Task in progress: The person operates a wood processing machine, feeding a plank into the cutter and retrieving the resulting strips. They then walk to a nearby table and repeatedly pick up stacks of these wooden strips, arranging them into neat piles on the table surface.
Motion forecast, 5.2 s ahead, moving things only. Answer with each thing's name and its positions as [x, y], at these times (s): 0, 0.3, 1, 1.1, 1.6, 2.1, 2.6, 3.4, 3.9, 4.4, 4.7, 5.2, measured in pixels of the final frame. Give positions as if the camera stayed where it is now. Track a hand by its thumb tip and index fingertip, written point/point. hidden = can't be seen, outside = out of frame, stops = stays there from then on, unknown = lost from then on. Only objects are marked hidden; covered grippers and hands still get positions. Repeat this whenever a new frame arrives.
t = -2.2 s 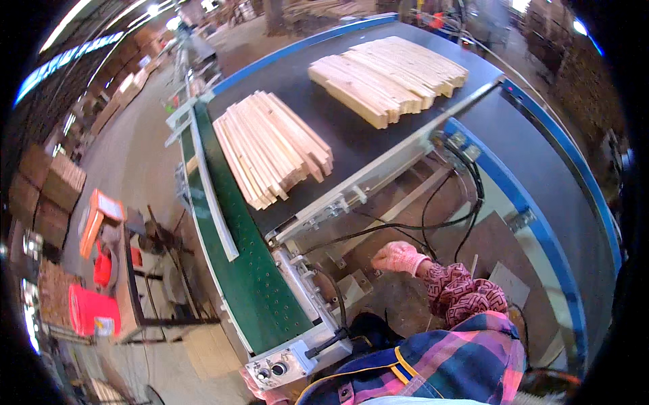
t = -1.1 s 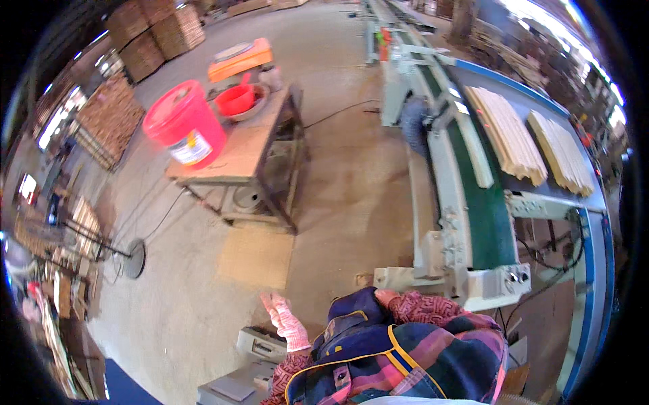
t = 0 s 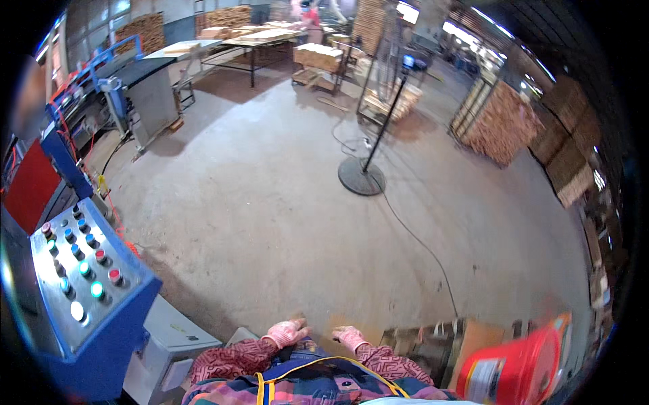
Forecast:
left hand: [309, 331]/[306, 321] [320, 245]/[314, 240] [244, 203]/[243, 209] [244, 197]/[243, 200] [248, 115]/[250, 116] [246, 110]/[246, 113] [258, 76]/[257, 78] [259, 50]/[256, 53] [247, 49]/[241, 50] [247, 47]/[242, 48] [241, 48]/[237, 50] [239, 50]/[236, 54]
right hand: [333, 337]/[333, 331] [336, 271]/[334, 272] [304, 158]/[302, 160] [289, 142]/[288, 144] [308, 137]/[308, 138] [284, 84]/[284, 87] [282, 70]/[282, 73] [275, 54]/[276, 56] [280, 44]/[283, 45] [279, 43]/[282, 46] [276, 42]/[277, 45] [270, 43]/[269, 45]

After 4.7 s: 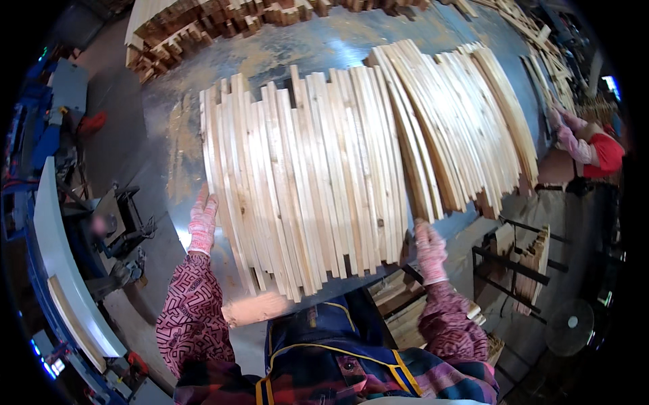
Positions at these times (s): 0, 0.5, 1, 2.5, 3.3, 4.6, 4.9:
wide batch of pale wooden strips: [304, 182] [304, 180] [275, 277] [100, 293] [71, 310] stops
small stack of wooden strips: [76, 322] [76, 322] [76, 322] [73, 323] [63, 333] hidden hidden
left hand: [213, 196]/[205, 185] [212, 188]/[213, 180] [220, 274]/[228, 259] [75, 317]/[76, 320] [66, 322]/[66, 320] [82, 320]/[74, 311] [77, 313]/[70, 304]
right hand: [415, 226]/[416, 224] [411, 157]/[404, 148] [390, 253]/[376, 239] [86, 264]/[90, 258] [64, 299]/[63, 291] [76, 305]/[68, 287] [76, 304]/[68, 287]

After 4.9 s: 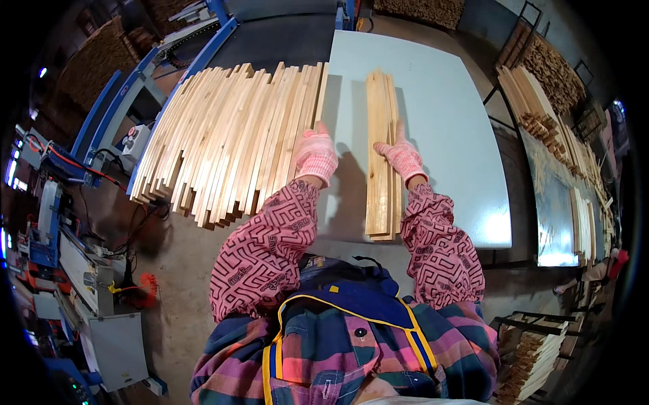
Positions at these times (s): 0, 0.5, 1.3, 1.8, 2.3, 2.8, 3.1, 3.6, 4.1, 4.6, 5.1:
narrow bundle of wooden strips: [382, 152] [379, 153] [382, 155] [360, 141] [366, 145] [359, 136] [354, 134] [348, 143] stops
single thin wooden strip: [317, 127] [305, 134] [335, 130] [355, 143] hidden hidden hidden hidden hidden hidden hidden
left hand: [326, 152]/[314, 130] [316, 134]/[312, 118] [318, 193]/[326, 180] [370, 228]/[365, 195] [157, 178]/[146, 168] [139, 140]/[135, 137] [142, 143]/[134, 136] [240, 231]/[228, 214] [326, 306]/[325, 297] [309, 364]/[310, 360] [432, 346]/[428, 337]
right hand: [378, 146]/[405, 122] [377, 146]/[402, 123] [378, 146]/[402, 126] [350, 149]/[373, 119] [378, 158]/[395, 132] [377, 160]/[399, 135] [366, 154]/[389, 133] [402, 159]/[406, 156] [383, 211]/[391, 195] [392, 361]/[398, 352] [441, 378]/[439, 376]

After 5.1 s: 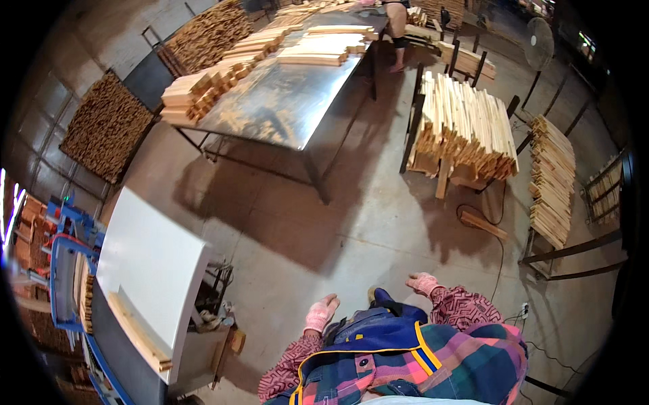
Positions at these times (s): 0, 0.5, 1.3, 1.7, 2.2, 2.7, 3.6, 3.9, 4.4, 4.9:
handful of wooden slats: [340, 29] [340, 29] [340, 29] [340, 29] [340, 29] [336, 36] [328, 37] [323, 44] [325, 50] [325, 55]
left hand: [337, 304]/[333, 300] [334, 223]/[332, 221] [346, 107]/[344, 112] [349, 75]/[348, 77] [343, 64]/[341, 67] [344, 42]/[338, 50] [339, 35]/[340, 40] [333, 42]/[335, 45] [332, 48]/[335, 52] [334, 50]/[321, 58]
right hand: [404, 284]/[409, 279] [398, 231]/[402, 230] [381, 105]/[384, 108] [366, 72]/[369, 74] [356, 35]/[354, 26] [343, 35]/[346, 39] [368, 16]/[368, 18] [368, 33]/[371, 33] [341, 29]/[337, 26] [328, 49]/[318, 45]

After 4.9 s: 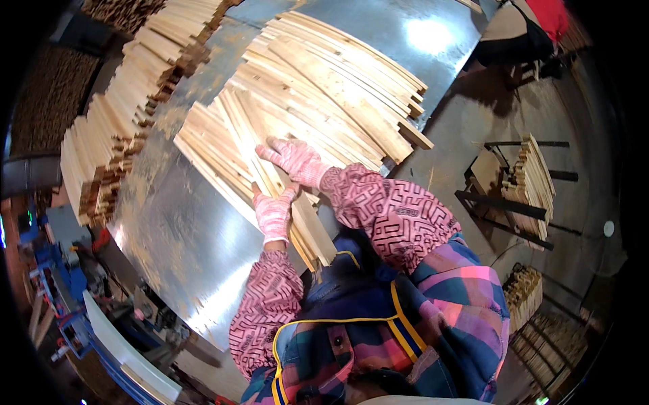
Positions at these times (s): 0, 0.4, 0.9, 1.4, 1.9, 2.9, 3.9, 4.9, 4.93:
handful of wooden slats: [272, 177] [279, 166] [278, 164] [186, 122] [430, 305] [403, 334] hidden hidden hidden
flat wooden slat: [340, 96] [340, 55] [372, 38] [399, 74] hidden hidden hidden hidden hidden
wide batch of pale wooden strips: [302, 119] [302, 119] [302, 119] [302, 119] [302, 119] [302, 119] [302, 119] [273, 167] [269, 173]
left hand: [293, 185]/[262, 181] [304, 187]/[253, 175] [299, 195]/[255, 182] [252, 203]/[198, 153] [332, 268]/[340, 243] [320, 360]/[331, 351] [260, 249]/[251, 233] [251, 252]/[229, 232] [246, 258]/[228, 236]
right hand: [284, 159]/[261, 146] [362, 92]/[367, 68] [377, 60]/[388, 56] [370, 222]/[382, 203] [323, 337]/[342, 333] [381, 327]/[405, 327] [385, 150]/[402, 135] [365, 100]/[391, 106] [362, 107]/[388, 114]

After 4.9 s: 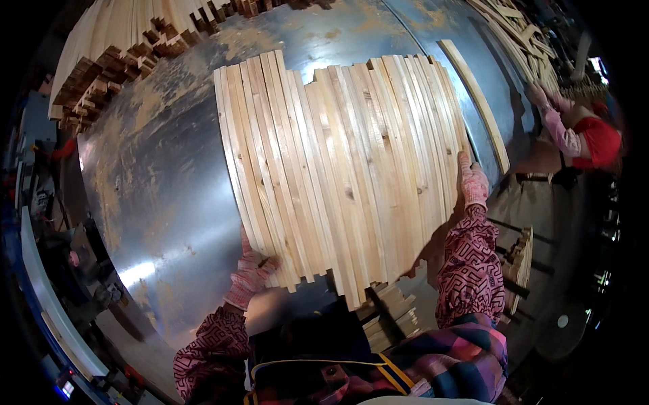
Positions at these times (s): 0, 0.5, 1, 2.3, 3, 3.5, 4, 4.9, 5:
wide batch of pale wooden strips: [343, 172] [225, 262] [224, 279] [241, 275] [181, 269] [185, 274] [188, 269] [67, 261] [59, 261]
left hand: [272, 265]/[248, 226] [184, 316]/[166, 293] [207, 353]/[211, 338] [282, 303]/[247, 273] [166, 285]/[152, 260] [141, 277]/[126, 258] [158, 278]/[156, 262] [60, 283]/[58, 264] [54, 265]/[51, 257]
right hand: [461, 153]/[469, 168] [350, 242]/[379, 234] [335, 287]/[356, 271] [353, 261]/[345, 251] [233, 277]/[243, 252] [268, 270]/[272, 247] [260, 265]/[271, 243] [76, 253]/[78, 235] [53, 252]/[52, 236]

